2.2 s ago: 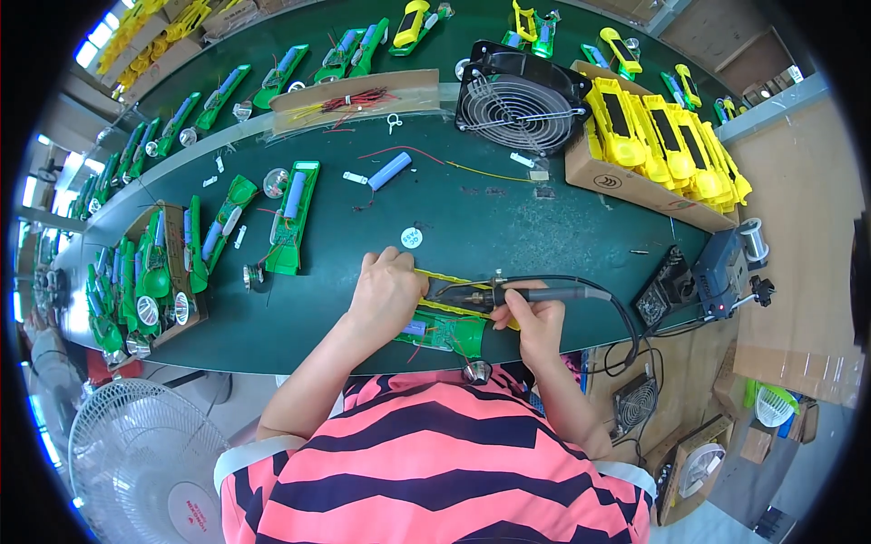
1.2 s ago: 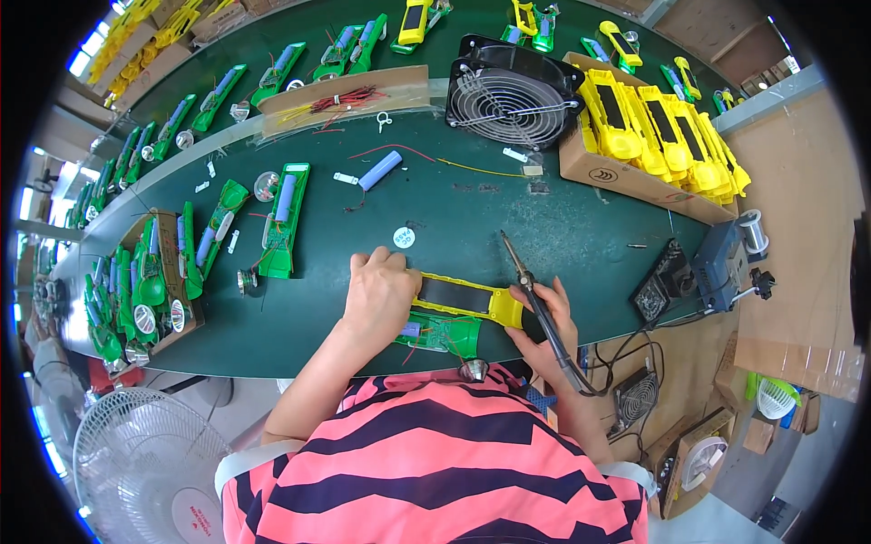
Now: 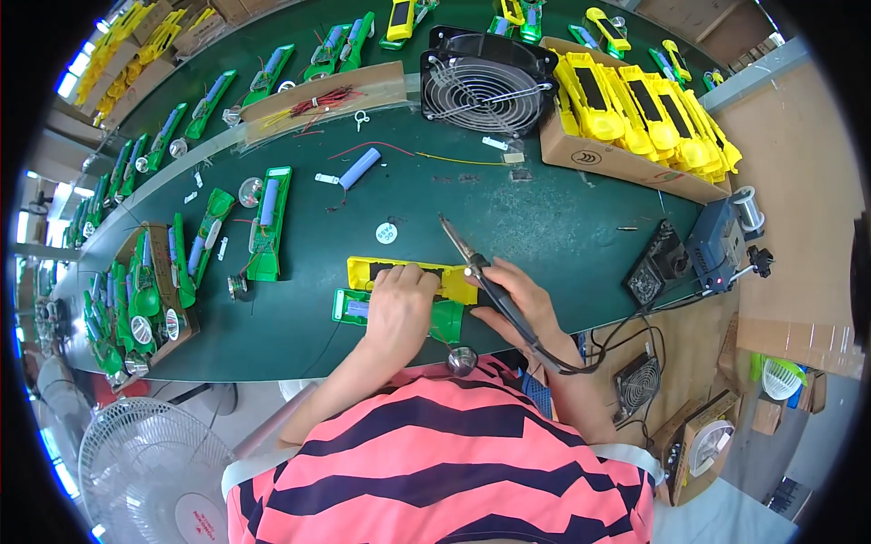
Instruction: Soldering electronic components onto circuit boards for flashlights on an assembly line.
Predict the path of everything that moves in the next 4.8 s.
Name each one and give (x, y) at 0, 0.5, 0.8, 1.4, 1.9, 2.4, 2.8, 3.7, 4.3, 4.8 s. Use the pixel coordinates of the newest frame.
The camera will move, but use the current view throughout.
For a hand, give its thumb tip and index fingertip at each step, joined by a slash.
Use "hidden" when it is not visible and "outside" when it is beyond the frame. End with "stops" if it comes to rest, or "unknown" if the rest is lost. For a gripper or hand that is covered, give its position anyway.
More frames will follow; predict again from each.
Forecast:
soldering iron: (495, 291) (531, 275) (525, 275) (540, 292) (474, 302) (474, 300) (492, 282) (528, 331) stops
yellow flashlight shell with solar panel: (412, 277) (416, 277) (416, 277) (417, 276) (416, 274) (418, 275) (421, 256) stops
green flashlight shell with battery and circuit board: (397, 314) (397, 314) (397, 314) (397, 314) (397, 314) (397, 314) (414, 294) stops
left hand: (430, 292)/(434, 285) (421, 285)/(425, 281) (421, 286)/(425, 283) (420, 286)/(424, 283) (420, 288)/(425, 283) (409, 289)/(420, 279) (407, 324)/(420, 305) (416, 307)/(414, 301) stops
right hand: (476, 310)/(486, 271) (516, 280)/(516, 267) (503, 281)/(503, 270) (521, 294)/(522, 281) (445, 349)/(469, 286) (448, 344)/(473, 282) (466, 318)/(479, 258) (509, 327)/(516, 312) stops

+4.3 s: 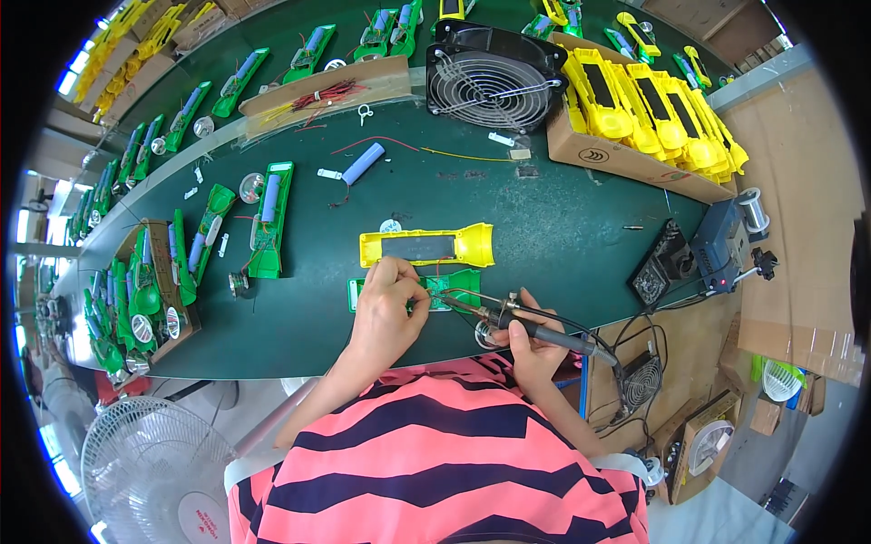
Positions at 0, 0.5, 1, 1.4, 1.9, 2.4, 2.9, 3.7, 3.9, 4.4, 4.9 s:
soldering iron: (531, 328) (533, 329) (537, 329) (538, 322) (538, 319) (533, 314) (538, 311) (575, 309) (601, 311) (628, 304) (667, 256)
yellow flashlight shell with solar panel: (425, 248) (425, 248) (425, 248) (425, 248) (425, 248) (425, 248) (425, 248) (423, 246) (422, 256) (349, 69) outside
green flashlight shell with battery and circuit board: (419, 291) (419, 291) (420, 291) (418, 290) (418, 291) (418, 289) (417, 290) (416, 291) (417, 288) (379, 97) (423, 2)
left hand: (420, 302)/(418, 299) (420, 300)/(418, 296) (421, 311)/(409, 301) (367, 314)/(367, 291) (414, 318)/(426, 304) (414, 321)/(425, 307) (415, 318)/(425, 306) (360, 243)/(371, 225) (361, 276)/(365, 258) (317, 143)/(288, 115) (403, 33)/(405, 8)
right hand: (509, 325)/(517, 309) (516, 326)/(522, 309) (520, 327)/(525, 314) (517, 321)/(520, 309) (520, 317)/(524, 308) (517, 309)/(519, 303) (522, 309)/(525, 297) (562, 306)/(569, 289) (588, 306)/(596, 289) (617, 296)/(622, 286) (666, 257)/(666, 249)

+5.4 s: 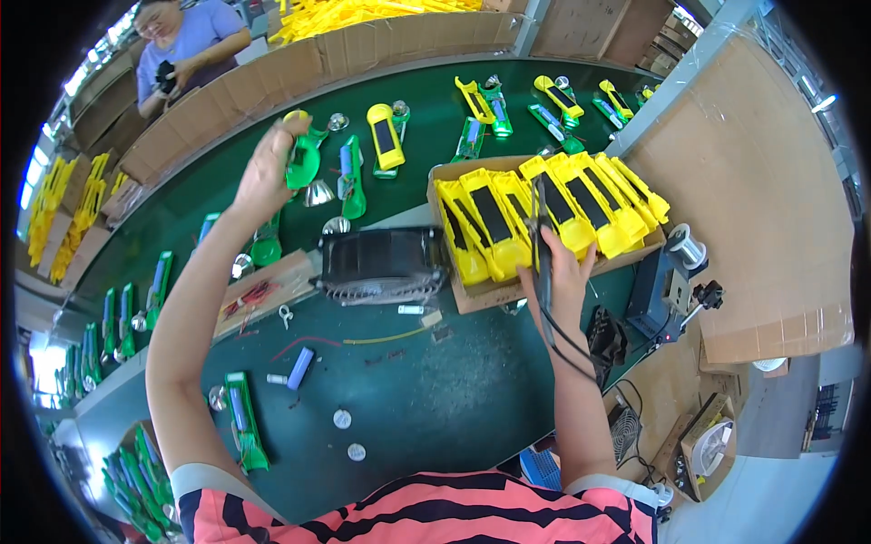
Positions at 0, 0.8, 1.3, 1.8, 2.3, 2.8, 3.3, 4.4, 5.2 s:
soldering iron: (544, 258) (514, 411) (456, 460) (445, 425) (439, 427) (461, 437) (464, 434) (446, 439) (468, 422)
yellow flashlight shell with solar panel: (558, 207) (436, 374) (391, 459) (384, 450) (381, 451) (393, 447) (394, 449) (373, 449) (376, 444)
green flashlight shell with battery and circuit board: (302, 160) (359, 501) (367, 521) stops
left hand: (302, 169)/(304, 136) (408, 466)/(386, 426) (349, 456)/(349, 449) (350, 456)/(357, 451) (349, 458)/(356, 452) (348, 456)/(355, 451) (348, 453)/(354, 449) (387, 452)/(389, 445) (384, 446)/(386, 444)
right hand: (526, 269)/(547, 232) (491, 409)/(493, 395) (444, 460)/(440, 451) (428, 431)/(427, 425) (423, 430)/(420, 425) (454, 446)/(453, 429) (446, 451)/(450, 424) (435, 448)/(432, 429) (454, 430)/(453, 419)

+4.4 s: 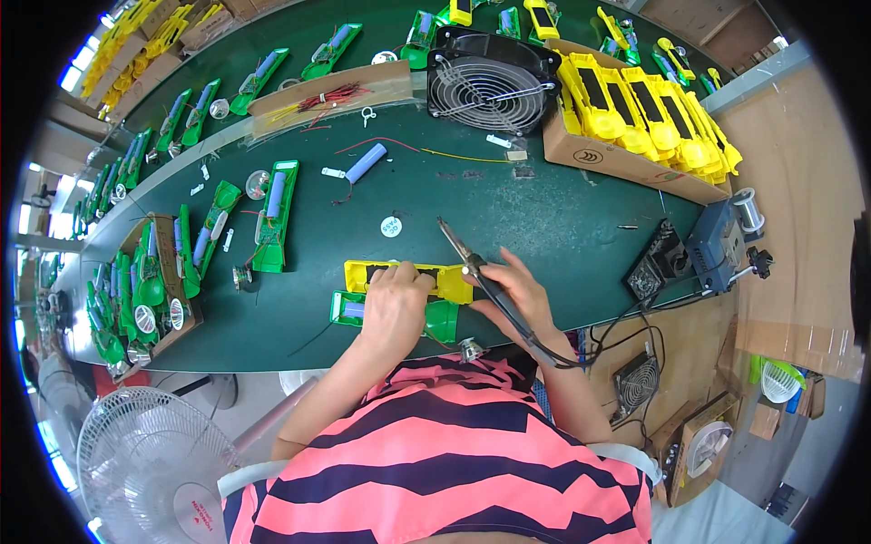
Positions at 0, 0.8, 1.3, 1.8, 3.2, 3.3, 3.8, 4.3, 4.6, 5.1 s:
soldering iron: (494, 290) (521, 280) (503, 310) (466, 302) (519, 329) (519, 329) (523, 326) (528, 332) (530, 332) (530, 325)
yellow flashlight shell with solar panel: (410, 279) (412, 279) (411, 277) (412, 277) (418, 257) stops
left hand: (420, 293)/(425, 286) (420, 285)/(422, 283) (417, 285)/(420, 282) (421, 285)/(417, 283) (415, 309)/(413, 304) (415, 309)/(414, 303) (414, 308)/(412, 304) (414, 306)/(413, 301) (415, 307)/(411, 302) (360, 320)/(368, 295)
right hand: (476, 301)/(485, 269) (504, 283)/(506, 273) (479, 326)/(495, 291) (443, 344)/(460, 277) (503, 326)/(512, 306) (502, 325)/(510, 306) (504, 322)/(509, 307) (508, 330)/(515, 314) (509, 331)/(516, 315) (512, 323)/(512, 315)

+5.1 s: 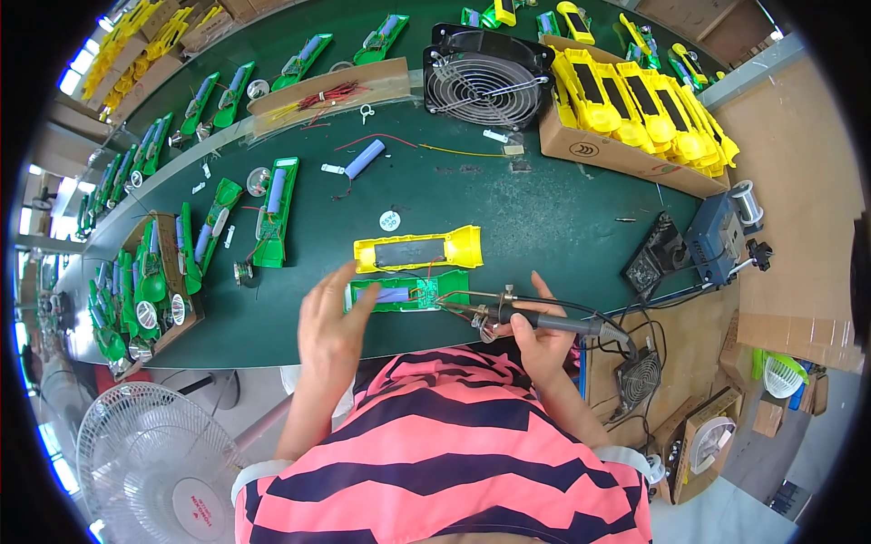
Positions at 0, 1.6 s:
left hand: (359, 313)/(366, 288) (413, 312)/(417, 305)
right hand: (510, 316)/(510, 307) (520, 303)/(523, 290)

